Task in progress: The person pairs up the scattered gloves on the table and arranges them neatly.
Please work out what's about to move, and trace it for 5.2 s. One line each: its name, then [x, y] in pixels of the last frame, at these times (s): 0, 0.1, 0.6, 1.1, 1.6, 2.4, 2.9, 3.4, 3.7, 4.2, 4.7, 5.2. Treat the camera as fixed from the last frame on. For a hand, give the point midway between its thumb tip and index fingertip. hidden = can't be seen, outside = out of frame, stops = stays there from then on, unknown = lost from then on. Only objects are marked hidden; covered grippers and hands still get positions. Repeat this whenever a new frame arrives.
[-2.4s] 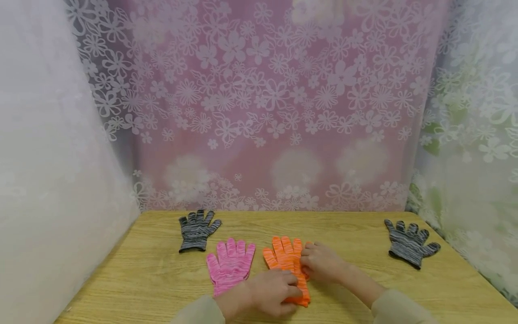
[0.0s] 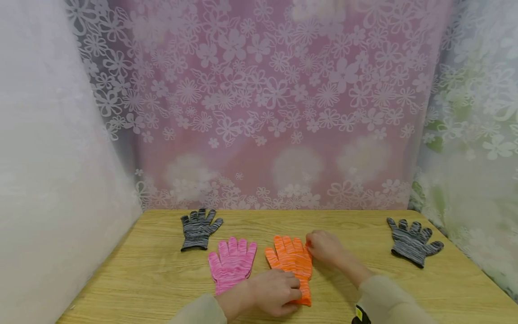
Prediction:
right hand: [313, 246] [314, 245] [314, 244] [302, 241] [304, 240] [305, 246] [301, 243] [290, 239] [290, 240] [292, 237] [291, 242] [295, 243]

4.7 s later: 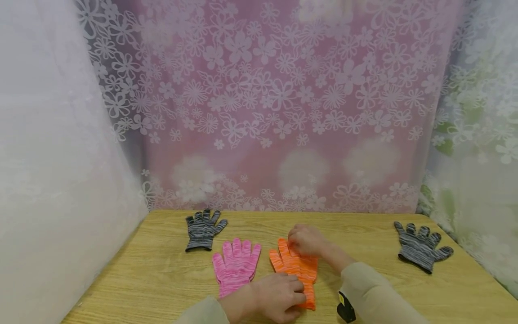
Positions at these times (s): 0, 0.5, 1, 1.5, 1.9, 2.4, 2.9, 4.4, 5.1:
left hand: [306, 308] [306, 308] [306, 309] [305, 308] [306, 308] [296, 277] [279, 250] [281, 251] [286, 267]
right hand: [296, 244] [299, 245] [288, 245] [291, 244] [293, 246] [310, 265] [311, 298] [313, 304] [312, 303]

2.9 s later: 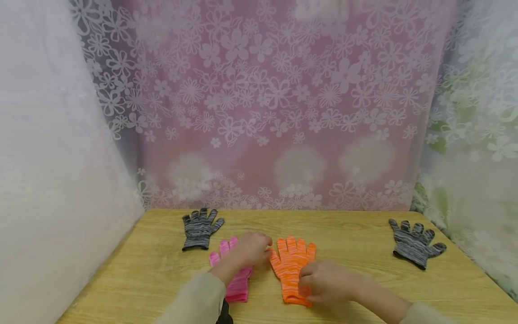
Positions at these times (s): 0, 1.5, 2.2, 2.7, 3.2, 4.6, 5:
left hand: [276, 248] [278, 249] [283, 265] [284, 271] [285, 270] [303, 309] [302, 310]
right hand: [308, 295] [309, 301] [308, 300] [308, 300] [308, 298] [305, 240] [295, 236]

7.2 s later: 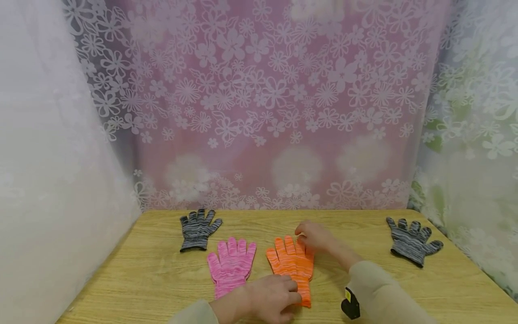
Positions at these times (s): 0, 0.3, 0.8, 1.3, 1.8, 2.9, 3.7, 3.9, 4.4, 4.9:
right hand: [302, 237] [305, 241] [303, 238] [308, 238] [315, 245] [311, 250] [309, 254] stops

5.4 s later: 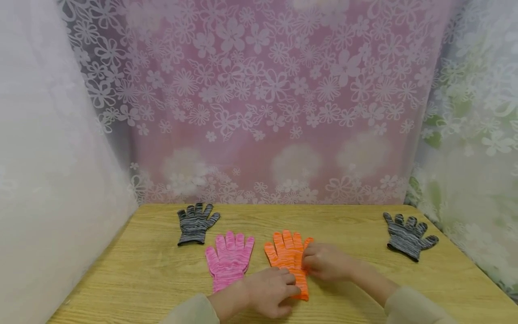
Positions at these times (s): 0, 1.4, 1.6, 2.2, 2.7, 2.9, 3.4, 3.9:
right hand: [309, 269] [311, 273] [312, 259] [316, 240] [314, 236] [313, 236] [316, 236] [314, 243]

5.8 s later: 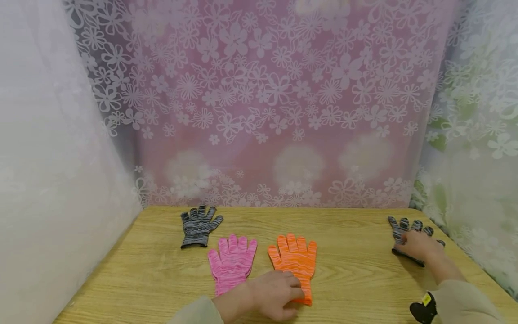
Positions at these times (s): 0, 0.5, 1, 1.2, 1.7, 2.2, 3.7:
dark gray striped glove: hidden hidden [406, 244] [403, 243] [404, 239] [388, 236] [366, 244]
left hand: [306, 305] [306, 305] [306, 305] [306, 305] [306, 305] [304, 296] [212, 234]

